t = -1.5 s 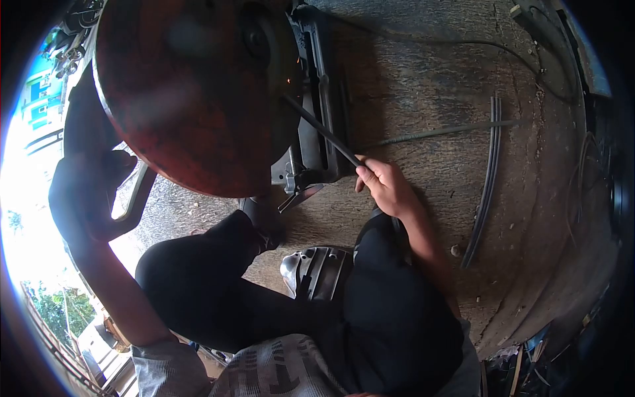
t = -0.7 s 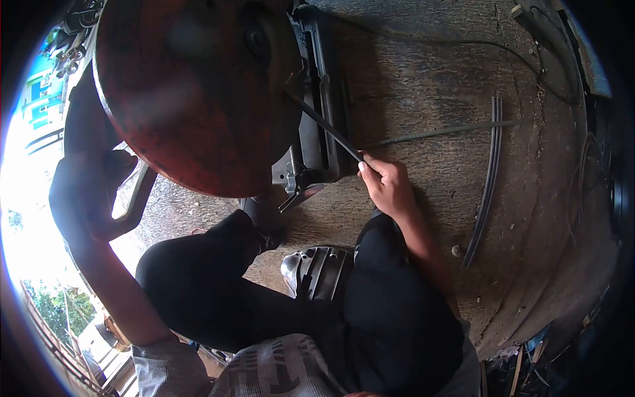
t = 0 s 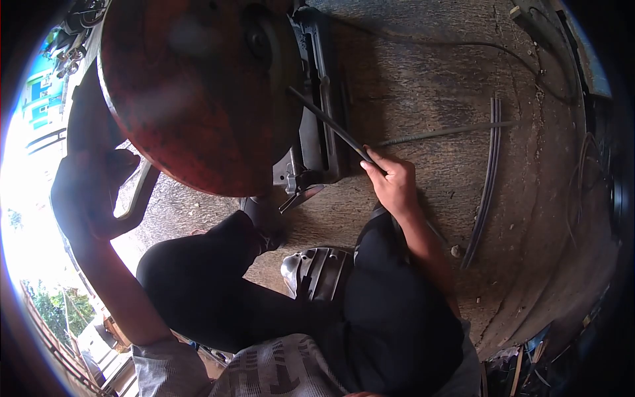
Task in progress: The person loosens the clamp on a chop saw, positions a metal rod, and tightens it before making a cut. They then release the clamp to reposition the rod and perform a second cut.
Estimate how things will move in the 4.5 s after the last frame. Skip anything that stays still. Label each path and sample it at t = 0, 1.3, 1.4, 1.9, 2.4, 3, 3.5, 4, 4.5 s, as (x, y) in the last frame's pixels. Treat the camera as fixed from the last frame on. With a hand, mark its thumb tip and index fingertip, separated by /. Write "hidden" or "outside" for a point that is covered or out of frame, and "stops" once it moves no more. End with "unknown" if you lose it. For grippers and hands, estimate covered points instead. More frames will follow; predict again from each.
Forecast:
left hand: (120, 152)/(119, 134) (115, 143)/(119, 130) (113, 143)/(119, 129) (108, 144)/(116, 130) (105, 142)/(114, 129) (103, 140)/(113, 129) (97, 142)/(111, 130) (86, 145)/(101, 131) (88, 147)/(109, 131)
right hand: (366, 164)/(368, 147) (373, 160)/(374, 148) (372, 161)/(372, 149) (363, 161)/(362, 155) stops

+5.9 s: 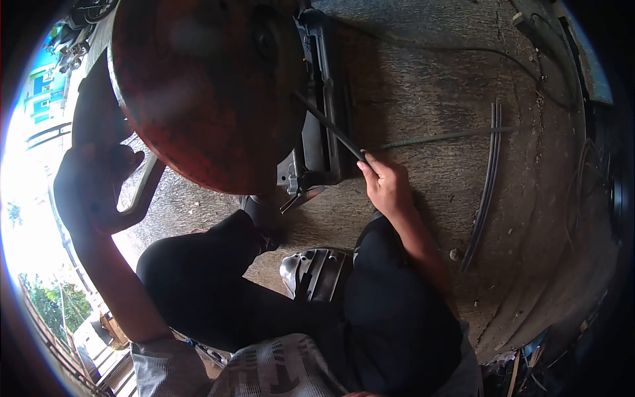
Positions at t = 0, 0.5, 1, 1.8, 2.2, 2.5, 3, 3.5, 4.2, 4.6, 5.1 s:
right hand: (362, 164)/(365, 154) (360, 166)/(363, 159) (362, 164)/(367, 153) (362, 165)/(365, 155) (362, 165)/(361, 163) (359, 166)/(364, 159) (368, 164)/(370, 155) (369, 163)/(369, 154) (375, 161)/(375, 152) (364, 165)/(367, 157) (362, 167)/(365, 157)

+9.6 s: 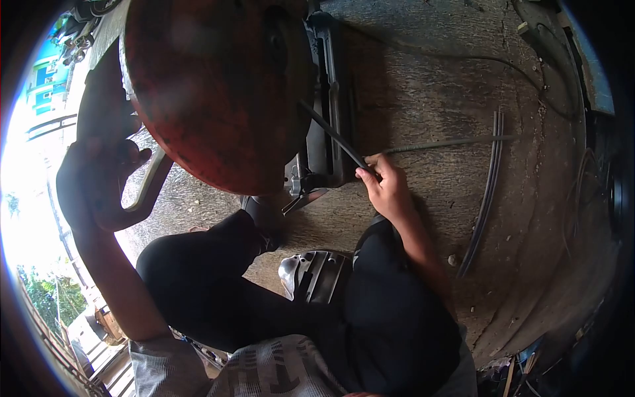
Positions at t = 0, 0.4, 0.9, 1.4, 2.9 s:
dark metal rod: (365, 167) (363, 167) (363, 166) (364, 165) (449, 275)
red chop saw: (214, 93) (215, 93) (216, 94) (215, 94) (158, 82)
left hand: (90, 149)/(116, 126) (87, 144)/(112, 123) (90, 147)/(124, 113) (82, 158)/(116, 113) (93, 144)/(118, 114)
right hand: (360, 169)/(365, 164) (360, 170)/(361, 168) (359, 166)/(362, 161) (358, 165)/(364, 159) (454, 295)/(452, 263)

